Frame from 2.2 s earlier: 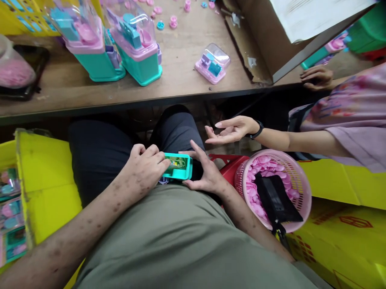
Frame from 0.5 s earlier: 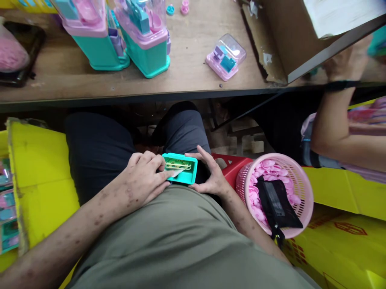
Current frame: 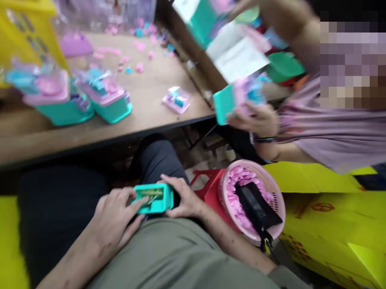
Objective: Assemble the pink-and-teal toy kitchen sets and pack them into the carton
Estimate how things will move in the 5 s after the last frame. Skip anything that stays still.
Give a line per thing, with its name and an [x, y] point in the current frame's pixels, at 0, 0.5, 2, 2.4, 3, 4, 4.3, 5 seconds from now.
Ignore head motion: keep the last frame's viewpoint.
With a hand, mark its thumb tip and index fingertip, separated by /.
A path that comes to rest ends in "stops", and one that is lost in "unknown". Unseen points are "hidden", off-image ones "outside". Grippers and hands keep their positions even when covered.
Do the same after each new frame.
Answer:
left hand: [139, 211]/[147, 199] [140, 211]/[152, 195] [135, 217]/[135, 212] [137, 217]/[126, 228] [136, 228]/[130, 224] [143, 249]/[143, 234] [139, 223]/[136, 211] [107, 194]/[112, 188]
right hand: [162, 217]/[160, 175] [164, 210]/[155, 183] unknown

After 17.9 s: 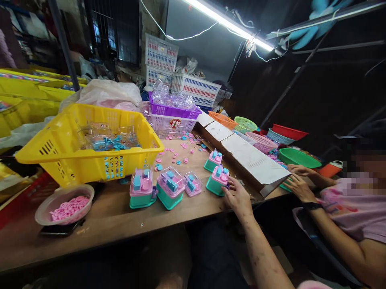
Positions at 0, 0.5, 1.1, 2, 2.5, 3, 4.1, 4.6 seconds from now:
pink-and-teal toy kitchen set: [218, 181] [214, 214] [202, 204] [202, 203] [202, 202] [198, 199] [202, 211] [198, 211]
clear plastic cover: hidden hidden hidden hidden [184, 110] outside [222, 201] [203, 207]
right hand: [223, 187]/[225, 177] [228, 223]/[225, 209] [220, 182]/[208, 176] [158, 134]/[157, 130] [185, 99]/[186, 107] outside [221, 197]/[211, 187] [194, 198]/[188, 189]

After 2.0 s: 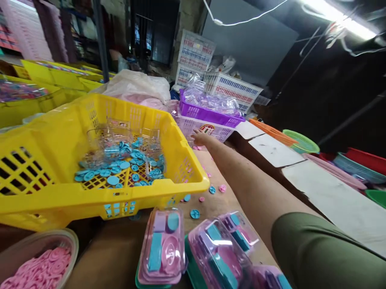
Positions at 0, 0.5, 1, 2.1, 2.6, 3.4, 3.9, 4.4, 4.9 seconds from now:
clear plastic cover: hidden [237, 116] hidden outside outside outside outside outside outside
right hand: [185, 142]/[184, 136] [247, 98]/[238, 111] unknown

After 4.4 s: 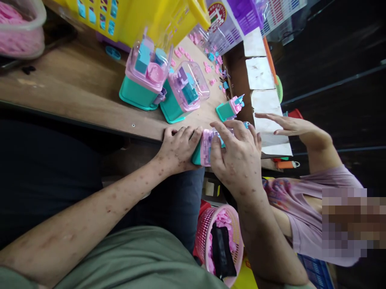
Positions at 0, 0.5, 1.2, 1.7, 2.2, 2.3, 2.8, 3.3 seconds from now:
pink-and-teal toy kitchen set: [204, 148] [204, 145] [203, 144] [204, 144] [207, 144] [208, 143] [210, 135] [209, 136]
clear plastic cover: [217, 146] [215, 144] [212, 143] [214, 141] [216, 143] [217, 142] [219, 133] [217, 135]
left hand: [199, 162]/[201, 130] [204, 165]/[205, 125] [206, 162]/[205, 125] [204, 163]/[203, 127] [205, 164]/[203, 126] [205, 164]/[203, 126] [207, 154]/[205, 117] [207, 156]/[206, 119]
right hand: [213, 138]/[206, 126] [223, 133]/[214, 123] [215, 132]/[209, 124] [216, 130]/[209, 122] [216, 129]/[210, 119] [217, 130]/[212, 118] [216, 122]/[212, 110] [212, 104]/[209, 85]

